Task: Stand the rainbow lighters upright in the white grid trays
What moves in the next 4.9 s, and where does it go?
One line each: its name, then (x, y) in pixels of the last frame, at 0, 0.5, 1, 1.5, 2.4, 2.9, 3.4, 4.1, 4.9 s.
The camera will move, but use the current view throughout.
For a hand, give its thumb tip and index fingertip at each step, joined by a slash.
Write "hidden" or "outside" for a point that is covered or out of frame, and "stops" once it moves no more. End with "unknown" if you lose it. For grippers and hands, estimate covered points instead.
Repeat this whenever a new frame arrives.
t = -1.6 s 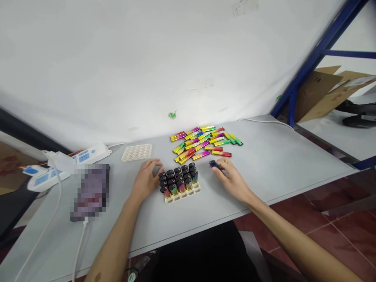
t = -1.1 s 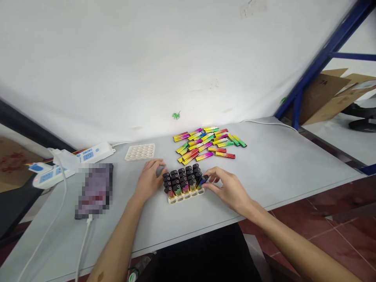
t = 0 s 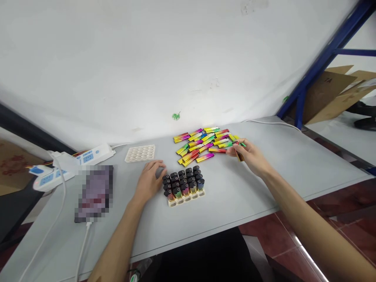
red and yellow lighter: (239, 154) (232, 157) (235, 155) (237, 155) (224, 171) (173, 203) (170, 201) stops
magenta and yellow lighter: (205, 157) (205, 157) (205, 157) (205, 157) (205, 157) (205, 157) (205, 157) (205, 157) (225, 152)
right hand: (233, 144)/(234, 146) (231, 145)/(227, 155) (233, 144)/(233, 159) (236, 144)/(236, 160) (221, 168)/(224, 171) (173, 210)/(175, 201) (169, 205)/(174, 201) (203, 153)/(204, 154) (224, 142)/(220, 147)

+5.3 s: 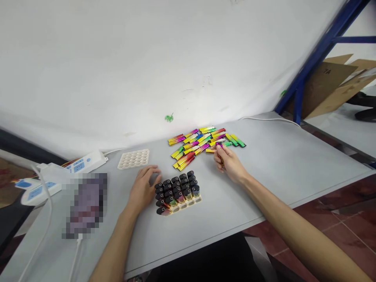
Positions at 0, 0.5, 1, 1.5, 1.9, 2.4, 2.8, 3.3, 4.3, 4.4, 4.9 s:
magenta and yellow lighter: (220, 150) (223, 156) (223, 155) (216, 158) (194, 206) (173, 208) stops
green and yellow lighter: (231, 139) (231, 139) (231, 139) (231, 139) (231, 139) (231, 139) (231, 139) (232, 140) (230, 153) (227, 157) (229, 157)
right hand: (218, 144)/(214, 152) (221, 146)/(226, 161) (221, 146)/(226, 160) (217, 152)/(214, 161) (194, 211)/(198, 200) (171, 214)/(177, 205) (171, 212)/(180, 203) (237, 151)/(239, 145) (232, 140)/(229, 157) (226, 146)/(228, 162) (228, 146)/(229, 163)

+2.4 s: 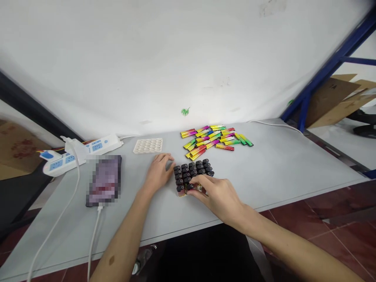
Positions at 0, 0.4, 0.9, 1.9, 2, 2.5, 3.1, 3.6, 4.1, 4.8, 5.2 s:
green and yellow lighter: (240, 139) (240, 139) (241, 138) (241, 147) (237, 151) (239, 152) (236, 153) (209, 183) (196, 184) stops
right hand: (188, 192)/(193, 185) (189, 189)/(196, 184) (245, 148)/(247, 143) (245, 135)/(240, 151) (237, 141)/(238, 155) (240, 141)/(240, 156) (236, 147)/(230, 152) (211, 186)/(214, 178) (203, 185)/(204, 180) (211, 148)/(211, 140) (214, 151)/(213, 143)

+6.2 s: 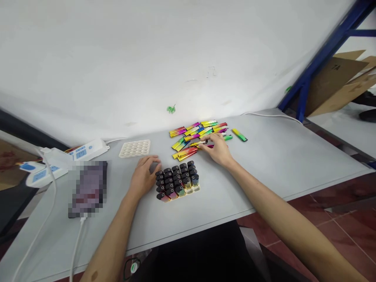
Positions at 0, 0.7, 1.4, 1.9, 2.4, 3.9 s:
gold and silver lighter: (199, 143) (216, 145) (219, 145) (218, 145) (217, 177) (188, 187)
right hand: (200, 145)/(201, 141) (215, 134)/(207, 138) (219, 135)/(220, 149) (219, 135)/(218, 150) (213, 174)/(214, 167) (189, 141)/(191, 132)

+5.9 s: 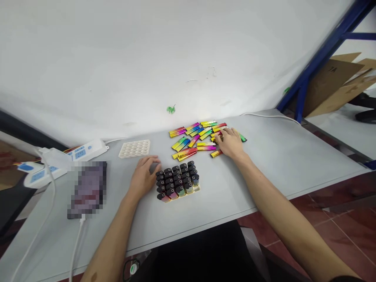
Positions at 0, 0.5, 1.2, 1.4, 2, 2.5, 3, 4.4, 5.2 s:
blue and yellow lighter: (183, 144) (183, 144) (183, 144) (183, 144) (183, 144) (183, 145) (189, 133) (219, 142) (224, 143)
right hand: (217, 135)/(220, 130) (223, 133)/(224, 131) (229, 129)/(227, 128) (220, 132)/(219, 130) (205, 142)/(204, 141) (178, 145)/(190, 143) (180, 136)/(188, 133) (219, 132)/(216, 143) (223, 134)/(225, 149)

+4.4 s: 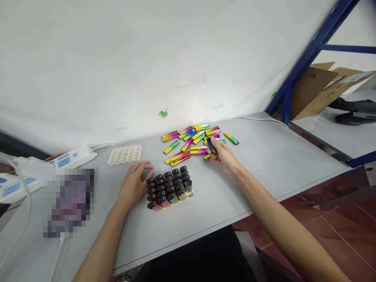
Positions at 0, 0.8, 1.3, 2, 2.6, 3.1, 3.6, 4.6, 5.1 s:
blue and yellow lighter: (211, 146) (216, 147) (217, 147) (205, 153) (194, 186) (194, 187) (188, 191) stops
right hand: (211, 137)/(209, 147) (216, 138)/(218, 153) (216, 137)/(218, 153) (204, 147)/(207, 152) (201, 181)/(201, 176) (199, 185)/(199, 179) (190, 196)/(193, 189) (195, 187)/(187, 186) (195, 182)/(186, 177)

